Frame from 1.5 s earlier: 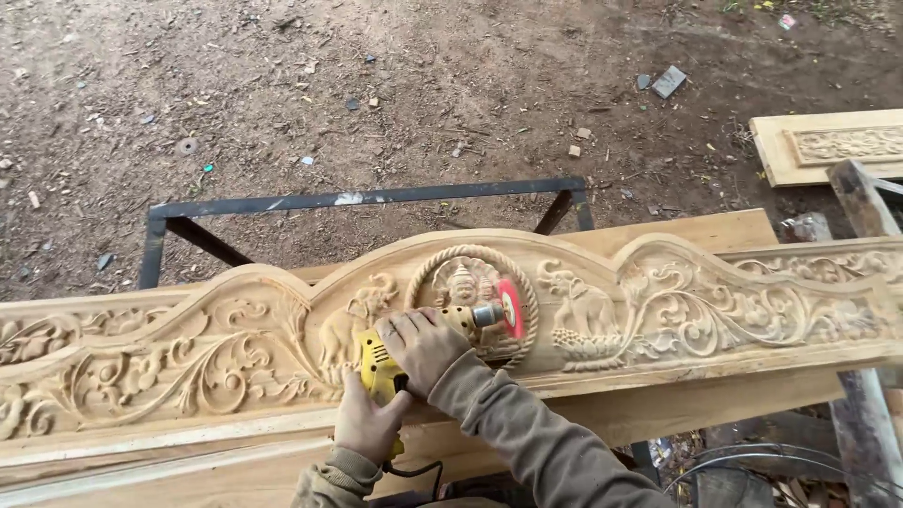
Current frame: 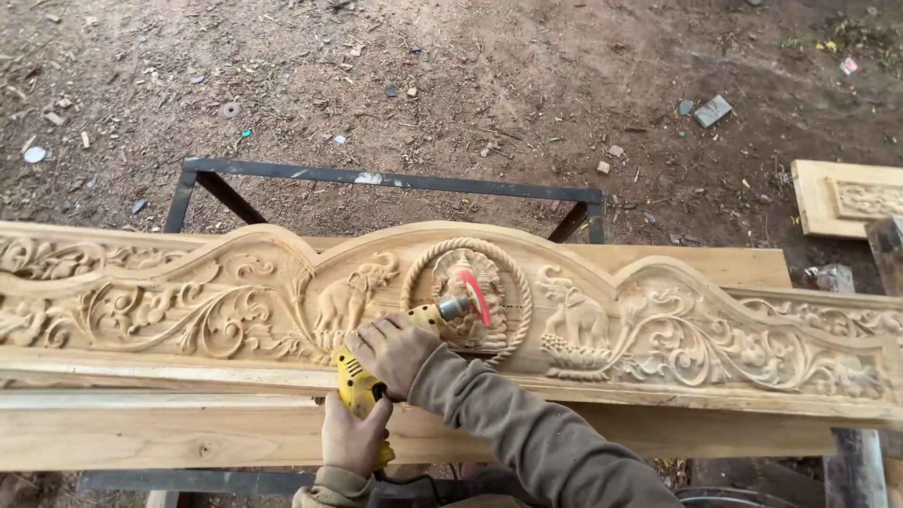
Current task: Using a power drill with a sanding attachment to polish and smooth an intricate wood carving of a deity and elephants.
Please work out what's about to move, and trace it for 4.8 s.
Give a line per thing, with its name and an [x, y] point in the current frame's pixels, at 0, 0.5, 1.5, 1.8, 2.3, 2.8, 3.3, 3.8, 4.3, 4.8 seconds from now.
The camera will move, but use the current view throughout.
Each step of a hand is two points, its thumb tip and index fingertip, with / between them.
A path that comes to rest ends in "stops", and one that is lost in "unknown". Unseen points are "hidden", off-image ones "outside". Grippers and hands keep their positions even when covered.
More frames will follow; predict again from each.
yellow power drill with red sanding wheel: [384, 353] [406, 376] [399, 416] [423, 418] [393, 433] [405, 450] [433, 394] [433, 365] [413, 371] [378, 305]
left hand: [388, 397]/[362, 402] [420, 420]/[390, 428] [418, 460]/[386, 467] [439, 462]/[413, 468] [411, 479]/[386, 489] [420, 497]/[390, 502] [449, 436]/[421, 446] [438, 413]/[407, 412] [415, 420]/[382, 422] [382, 347]/[356, 328]
right hand: [366, 359]/[354, 334] [402, 396]/[373, 361] [399, 447]/[360, 416] [424, 448]/[388, 413] [390, 463]/[360, 434] [394, 474]/[371, 447] [431, 423]/[401, 383] [409, 393]/[402, 348] [400, 395]/[386, 351] [360, 315]/[347, 286]

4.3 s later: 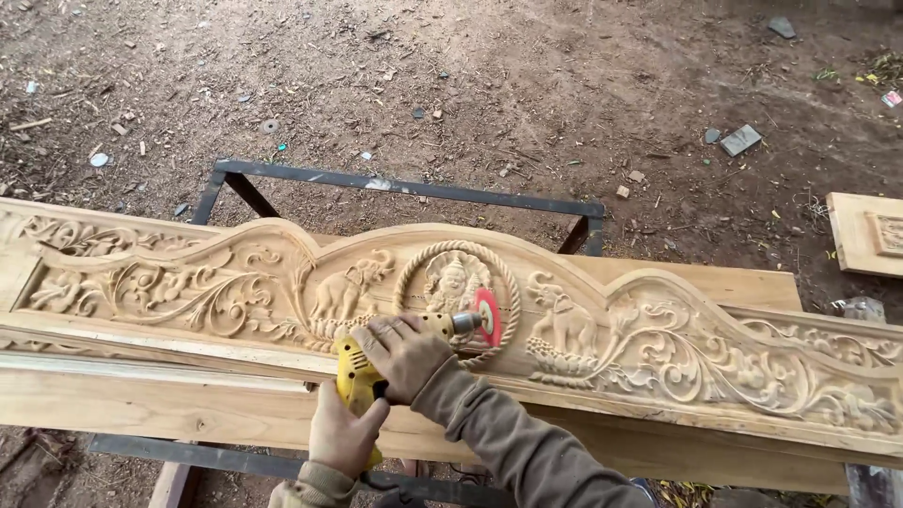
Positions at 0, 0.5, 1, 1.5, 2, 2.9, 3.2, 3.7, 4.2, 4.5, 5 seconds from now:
yellow power drill with red sanding wheel: [387, 351] [360, 288] [337, 314] [324, 334] [337, 298] [350, 303] [345, 315] [309, 378] [316, 376] [347, 374] [454, 349]
left hand: [385, 399]/[355, 400] [360, 328]/[338, 309] [331, 359]/[313, 359] [325, 380]/[305, 384] [329, 341]/[313, 337] [350, 350]/[330, 346] [347, 361]/[329, 358] unknown
right hand: [371, 370]/[360, 327] [343, 296]/[332, 268] [318, 328]/[303, 293] [302, 346]/[288, 319] [320, 304]/[306, 275] [342, 318]/[318, 284] [330, 325]/[308, 297] [283, 392]/[274, 368] [261, 390]/[211, 390] [320, 414]/[293, 403] [481, 382]/[475, 349]

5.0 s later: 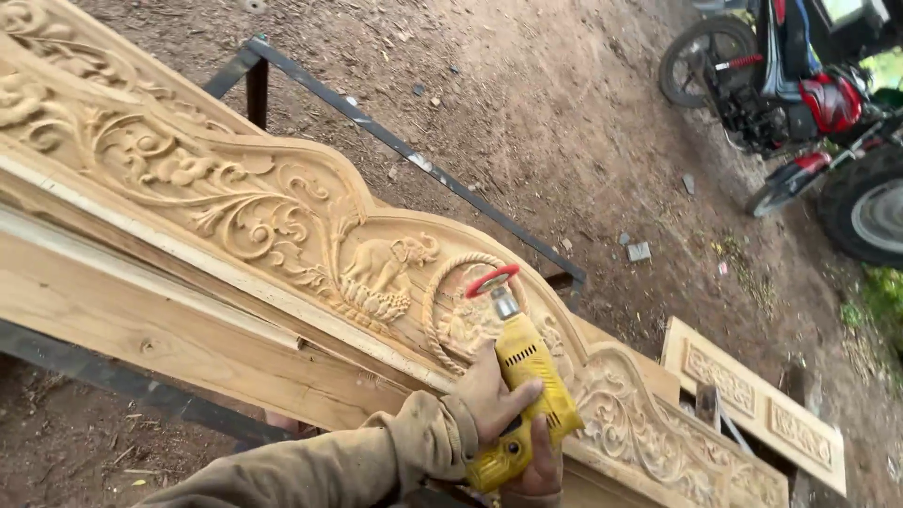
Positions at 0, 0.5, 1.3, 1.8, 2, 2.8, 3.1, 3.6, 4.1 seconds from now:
yellow power drill with red sanding wheel: [526, 378] [552, 372] [541, 377] [546, 387] [533, 388] [523, 399] [522, 390] [543, 369] [539, 374]
left hand: [536, 383]/[508, 359] [595, 379]/[562, 365] [572, 364]/[547, 364] [576, 385]/[555, 380] [563, 384]/[542, 381] [555, 398]/[531, 401] [557, 385]/[532, 392] [560, 354]/[535, 352] [565, 363]/[540, 363]
right hand: [544, 418]/[527, 380] [585, 389]/[555, 380] [570, 377]/[541, 372] [575, 397]/[547, 386] [561, 395]/[535, 387] [550, 409]/[527, 410] [554, 397]/[534, 408] [564, 371]/[548, 381] [561, 377]/[543, 383]

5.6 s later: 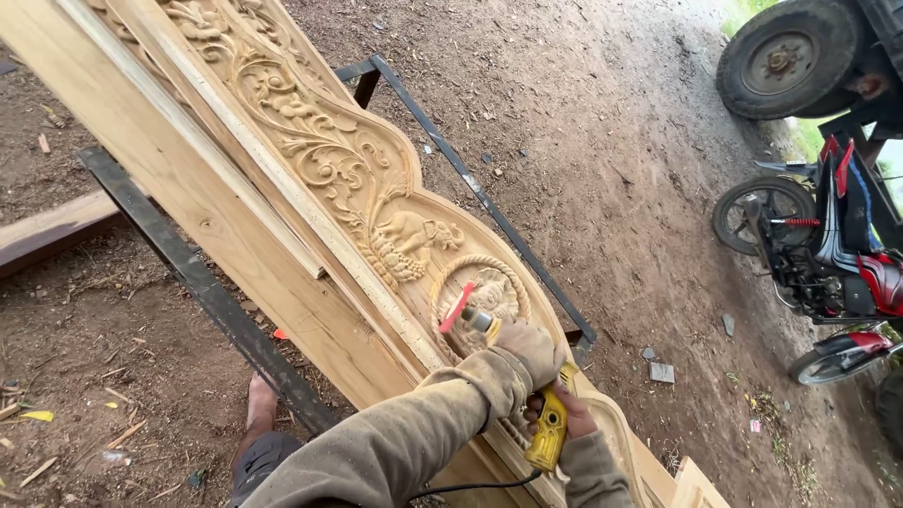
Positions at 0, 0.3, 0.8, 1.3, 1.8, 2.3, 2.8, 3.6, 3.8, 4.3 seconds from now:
yellow power drill with red sanding wheel: [533, 363] [534, 340] [543, 339] [541, 342] [558, 360] [491, 421] [444, 342] [401, 227] [436, 231] [479, 233]
left hand: [559, 345]/[535, 354] [559, 319]/[538, 327] [568, 319]/[541, 324] [565, 321]/[544, 326] [579, 352]/[564, 354] [470, 443]/[465, 458] [441, 345]/[442, 363] [386, 230]/[395, 246] [428, 236]/[428, 250] [470, 228]/[455, 249]
right hand: [559, 379]/[537, 389] [560, 360]/[543, 362] [568, 355]/[554, 364] [566, 353]/[552, 364] [578, 380]/[565, 389] [471, 467]/[499, 432] [398, 377]/[457, 356] [342, 241]/[404, 216] [387, 236]/[443, 218] [433, 232]/[488, 220]

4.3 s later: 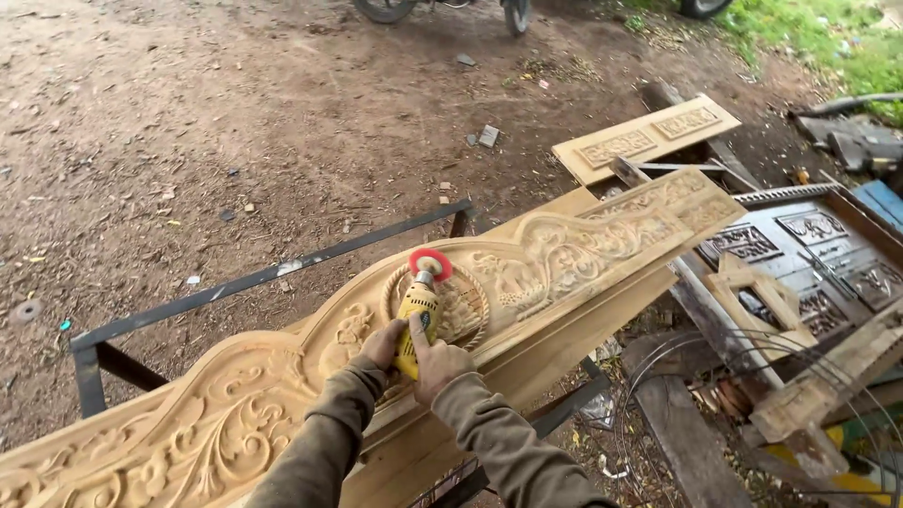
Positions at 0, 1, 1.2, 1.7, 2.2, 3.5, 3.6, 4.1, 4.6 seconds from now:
yellow power drill with red sanding wheel: [418, 316] [458, 412] [452, 387] [419, 390] [422, 390] [458, 425] [472, 425] [488, 386] [460, 451]
left hand: [402, 318]/[414, 337] [443, 444]/[448, 430] [436, 409]/[436, 402] [397, 411]/[411, 424] [398, 417]/[414, 429] [442, 466]/[446, 447] [453, 468]/[456, 446] [476, 429]/[475, 394] outside/[452, 481]
right hand: [416, 373]/[420, 310] [466, 465]/[460, 416] [451, 464]/[462, 381] [449, 471]/[422, 396] [457, 462]/[422, 391] [489, 497]/[456, 426] outside/[472, 431] [508, 456]/[490, 381] outside/[471, 459]

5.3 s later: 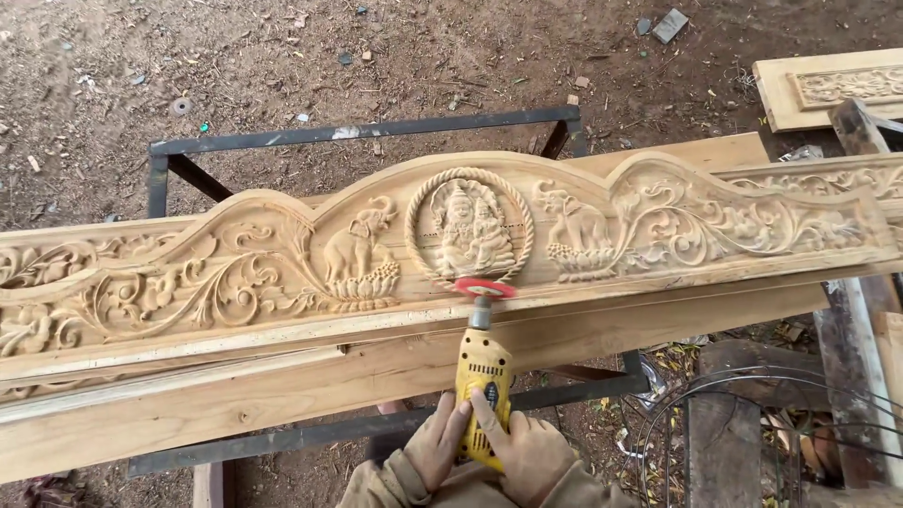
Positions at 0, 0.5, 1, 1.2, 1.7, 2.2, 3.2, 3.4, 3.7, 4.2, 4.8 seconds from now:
yellow power drill with red sanding wheel: [483, 378] [447, 377] [385, 284] [406, 251] [489, 223] [447, 228] [478, 226] [498, 234] [520, 247] [535, 291] [502, 349]
left hand: [460, 426]/[465, 396] [427, 419]/[435, 406] [374, 330]/[377, 295] [400, 266]/[407, 284] [476, 232]/[487, 242] [436, 267]/[443, 240] [471, 252]/[477, 250] [491, 273]/[493, 251] [509, 271]/[509, 282] [521, 315]/[521, 325] [487, 378]/[496, 374]
right hand: [493, 464]/[478, 397] [450, 467]/[440, 388] [368, 363]/[365, 283] [389, 312]/[388, 235] [478, 285]/[478, 213] [445, 292]/[438, 218] [480, 286]/[466, 216] [500, 294]/[485, 224] [527, 310]/[506, 238] [536, 360]/[527, 287] [491, 430]/[490, 350]

